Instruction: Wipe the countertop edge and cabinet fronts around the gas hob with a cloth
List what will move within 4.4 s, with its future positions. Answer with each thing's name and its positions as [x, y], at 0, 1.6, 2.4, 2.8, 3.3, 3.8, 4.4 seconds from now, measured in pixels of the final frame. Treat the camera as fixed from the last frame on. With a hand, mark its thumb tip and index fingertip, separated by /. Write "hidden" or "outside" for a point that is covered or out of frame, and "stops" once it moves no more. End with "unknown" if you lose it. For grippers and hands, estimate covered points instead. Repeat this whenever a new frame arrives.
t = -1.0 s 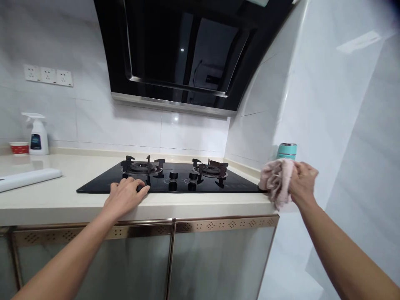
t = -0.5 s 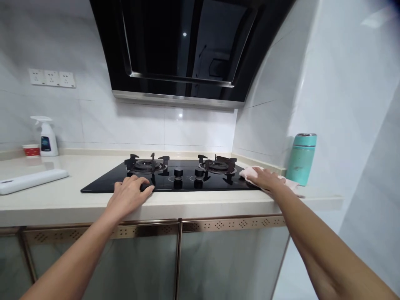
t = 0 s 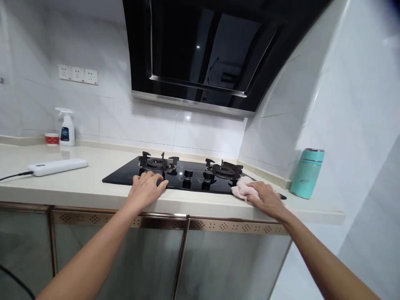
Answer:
pink cloth: hidden [209, 201] [180, 204] [218, 208] [167, 203] [52, 192] [179, 204]
left hand: [166, 181]/[163, 183] [167, 178]/[163, 182] [174, 186]/[173, 173] [223, 224]/[217, 199] [167, 218]/[165, 191] [47, 209]/[52, 180] [178, 220]/[180, 196]

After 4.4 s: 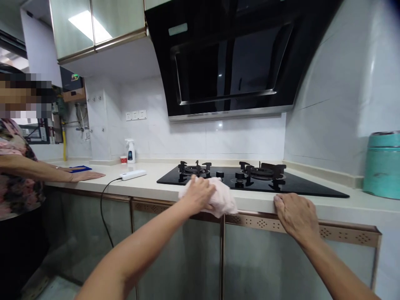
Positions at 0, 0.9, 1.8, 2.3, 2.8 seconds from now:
pink cloth: [214, 197] [182, 193] [181, 192] [255, 200] [195, 195]
left hand: [215, 210]/[214, 190] [179, 207]/[179, 185] [178, 202]/[178, 185] [263, 216]/[256, 191] [191, 206]/[191, 185]

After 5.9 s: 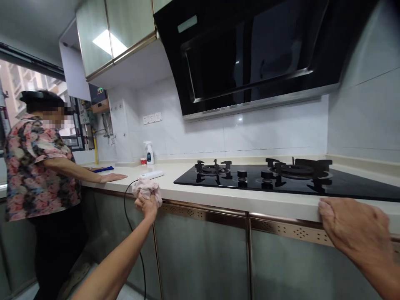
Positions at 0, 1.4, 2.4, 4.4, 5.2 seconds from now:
pink cloth: [146, 191] [226, 188] [334, 192] hidden [222, 196]
left hand: [154, 194]/[144, 191] [208, 177]/[207, 180] [204, 182]/[205, 180] [204, 179]/[205, 180] [203, 183]/[204, 183]
right hand: [323, 205]/[324, 207] [316, 195]/[316, 200] [321, 181]/[322, 171] unknown

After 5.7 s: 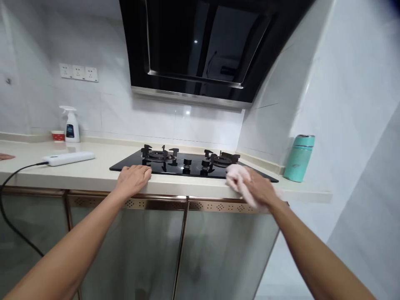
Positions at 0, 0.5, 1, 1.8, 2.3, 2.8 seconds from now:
pink cloth: [244, 183] [209, 182] [168, 181] [174, 183] [178, 184] [173, 187]

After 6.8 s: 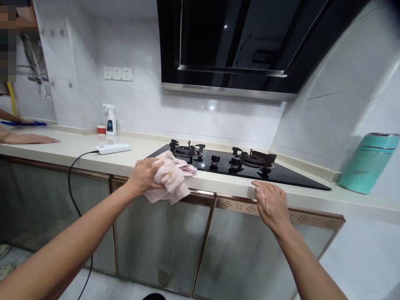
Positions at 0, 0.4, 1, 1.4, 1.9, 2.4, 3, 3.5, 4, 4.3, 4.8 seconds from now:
pink cloth: [169, 178] [115, 170] [203, 191] [207, 189] [128, 171] [162, 160] [198, 162] [197, 163] [155, 159] [161, 161] [218, 174]
left hand: [165, 185]/[164, 164] [113, 174]/[114, 152] [207, 203]/[205, 173] [205, 194]/[204, 172] [126, 159]/[127, 156] [168, 150]/[159, 145] [209, 160]/[201, 158] [208, 160]/[203, 159] [161, 154]/[153, 152] [166, 158]/[160, 155] [228, 174]/[223, 168]
right hand: [257, 191]/[251, 183] [252, 188]/[250, 184] [250, 186]/[250, 186] [254, 193]/[250, 184] [252, 190]/[250, 185] [251, 186]/[250, 184] stops

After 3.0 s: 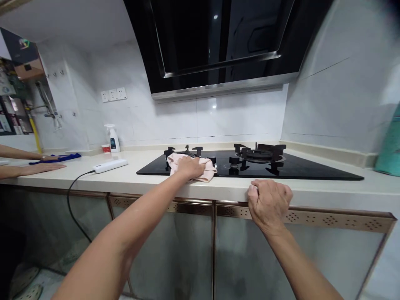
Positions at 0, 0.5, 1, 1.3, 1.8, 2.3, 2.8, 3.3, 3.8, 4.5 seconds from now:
pink cloth: [194, 167] [193, 168] [148, 170] [155, 172] [214, 179] [188, 185] [177, 182] [181, 186] [175, 184] [208, 186]
left hand: [204, 164]/[197, 163] [203, 164]/[200, 164] [153, 165]/[148, 164] [158, 168]/[155, 166] [224, 178]/[220, 171] [188, 188]/[186, 173] [177, 180]/[172, 172] [183, 188]/[174, 176] [179, 185]/[173, 176] [218, 189]/[214, 169]

